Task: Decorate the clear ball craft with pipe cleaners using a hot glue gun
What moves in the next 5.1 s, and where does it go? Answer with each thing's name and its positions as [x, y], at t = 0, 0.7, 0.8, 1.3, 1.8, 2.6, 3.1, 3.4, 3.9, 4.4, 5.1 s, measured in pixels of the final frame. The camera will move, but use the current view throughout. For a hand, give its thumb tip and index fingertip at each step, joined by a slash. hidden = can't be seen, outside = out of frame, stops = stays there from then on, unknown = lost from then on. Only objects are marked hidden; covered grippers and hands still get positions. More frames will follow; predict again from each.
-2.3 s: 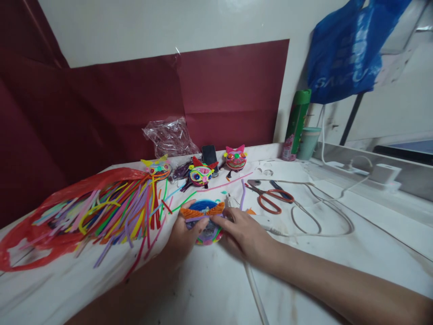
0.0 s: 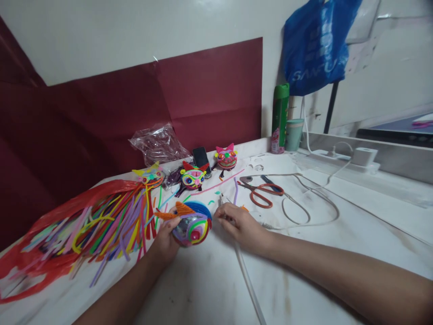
clear ball craft with orange ears: [191, 225] [186, 225] [188, 225] [190, 221] [191, 221] [190, 221] [189, 222] [187, 221] [190, 217] [189, 216] [174, 209]
left hand: [181, 220]/[181, 217] [190, 222]/[178, 207] [190, 224]/[178, 207] [191, 223]/[180, 206] [192, 223]/[180, 206] [193, 223]/[181, 206] [187, 218]/[180, 207] [184, 216]/[181, 205] [178, 214]/[178, 203] [176, 212]/[183, 204] [159, 206]/[171, 201]
right hand: [221, 221]/[215, 221] [203, 233]/[187, 224] [205, 233]/[189, 224] [209, 226]/[195, 214] [207, 229]/[195, 215] [207, 231]/[195, 218] [207, 235]/[193, 219] [207, 232]/[192, 219] [216, 217]/[207, 212] [207, 222]/[200, 208] [212, 219]/[202, 212]

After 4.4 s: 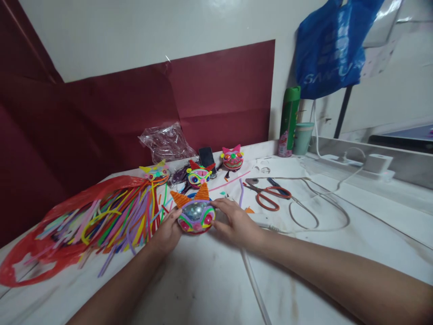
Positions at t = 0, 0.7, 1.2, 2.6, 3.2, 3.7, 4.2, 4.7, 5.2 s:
clear ball craft with orange ears: [196, 214] [181, 206] [184, 210] [187, 213] [184, 217] [192, 222] [192, 224] [193, 216] [197, 216]
left hand: [183, 209]/[190, 201] [167, 202]/[178, 198] [170, 204]/[181, 199] [173, 208]/[180, 198] [172, 207]/[184, 205] [180, 212]/[187, 211] [182, 211]/[190, 212] [185, 213]/[180, 201] [197, 226]/[183, 201]
right hand: [214, 221]/[207, 206] [219, 218]/[209, 210] [218, 221]/[206, 208] [219, 218]/[214, 219] [217, 219]/[213, 221] [209, 219]/[215, 221] [207, 223]/[216, 221] [216, 222]/[205, 212] [216, 225]/[210, 212]

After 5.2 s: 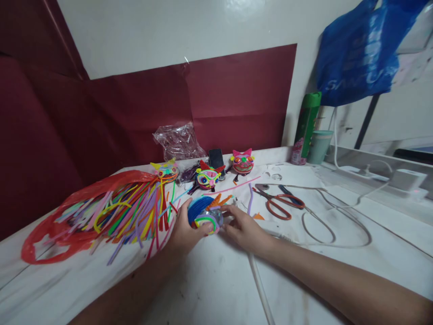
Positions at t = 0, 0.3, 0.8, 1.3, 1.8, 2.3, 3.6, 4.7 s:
clear ball craft with orange ears: [206, 216] [207, 217] [201, 212] [191, 205] [193, 206] stops
white hot glue gun: [242, 210] [242, 210] [242, 210] [240, 216] [237, 201] [220, 222] [221, 221] [223, 212]
left hand: [206, 226]/[193, 200] [207, 235]/[196, 199] [208, 221]/[192, 197] [198, 210]/[179, 195] [198, 213]/[180, 196] [201, 219]/[184, 197] stops
right hand: [224, 227]/[218, 213] [224, 226]/[218, 215] [232, 215]/[220, 208] [257, 232]/[255, 223] [245, 211]/[242, 210] [228, 234]/[232, 236] [230, 232]/[230, 236] [230, 224]/[229, 229]

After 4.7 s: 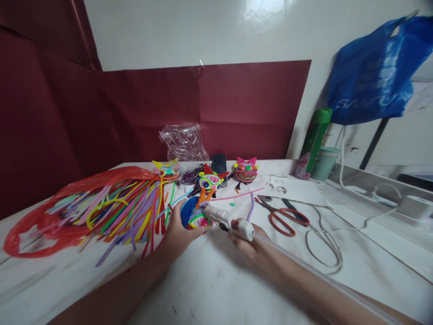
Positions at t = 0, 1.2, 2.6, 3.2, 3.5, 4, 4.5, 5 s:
clear ball craft with orange ears: [195, 214] [195, 213] [194, 213] [193, 211] [191, 208] [202, 219] [210, 229] [211, 230]
white hot glue gun: [228, 221] [224, 229] [227, 223] [229, 222] [234, 219] [232, 228] [230, 217] [230, 217]
left hand: [203, 225]/[186, 200] [205, 225]/[187, 200] [203, 226]/[185, 200] [202, 222]/[184, 200] [193, 213]/[182, 197] [202, 227]/[194, 201] [212, 245]/[203, 208] [215, 248]/[204, 208]
right hand: [234, 236]/[232, 240] [230, 243]/[233, 248] [233, 235]/[233, 241] [233, 234]/[231, 239] [242, 231]/[240, 230] [242, 227]/[235, 224] [234, 235]/[219, 221] [234, 233]/[220, 224]

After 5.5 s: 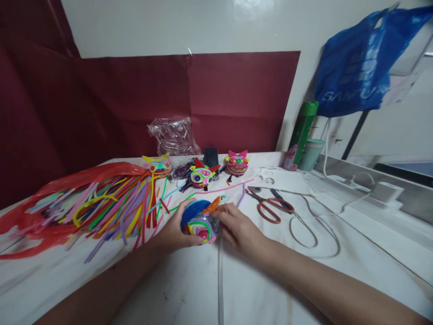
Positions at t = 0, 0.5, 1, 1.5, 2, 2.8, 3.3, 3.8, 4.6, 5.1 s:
clear ball craft with orange ears: [201, 221] [199, 224] [198, 225] [199, 225] [197, 229] [195, 221] [193, 220] [195, 221] [194, 220] [194, 215]
left hand: [203, 239]/[195, 201] [199, 220]/[195, 204] [198, 221]/[195, 205] [192, 218]/[195, 204] [197, 228]/[196, 208] [191, 220]/[189, 206] [190, 219]/[188, 206] [193, 221]/[191, 206] [193, 217]/[190, 204] [183, 208]/[185, 200]
right hand: [222, 225]/[208, 220] [217, 230]/[204, 223] [213, 235]/[202, 225] [212, 235]/[203, 226] [217, 238]/[200, 228] [214, 234]/[213, 238] [211, 232]/[197, 217] [210, 229]/[198, 220] [209, 229]/[196, 216] [219, 217]/[212, 214]

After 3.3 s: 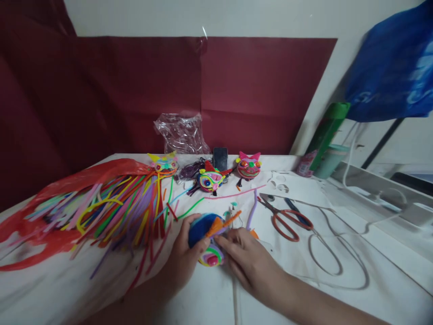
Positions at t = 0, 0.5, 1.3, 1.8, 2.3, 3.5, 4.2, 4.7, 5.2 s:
clear ball craft with orange ears: [208, 239] [211, 240] [210, 239] [209, 232] [212, 236] [208, 226] [209, 231] [212, 234] [212, 235]
left hand: [206, 237]/[201, 218] [209, 240]/[205, 220] [208, 235]/[204, 217] [197, 223]/[197, 210] [204, 231]/[202, 214] [195, 224]/[196, 209] [204, 228]/[198, 210] [201, 228]/[199, 211] [202, 231]/[200, 213]
right hand: [230, 256]/[215, 239] [229, 253]/[215, 241] [228, 253]/[214, 237] [238, 238]/[231, 233] [235, 246]/[221, 233] [235, 240]/[228, 240] [232, 251]/[221, 225] [235, 246]/[223, 226] [234, 247]/[220, 230]

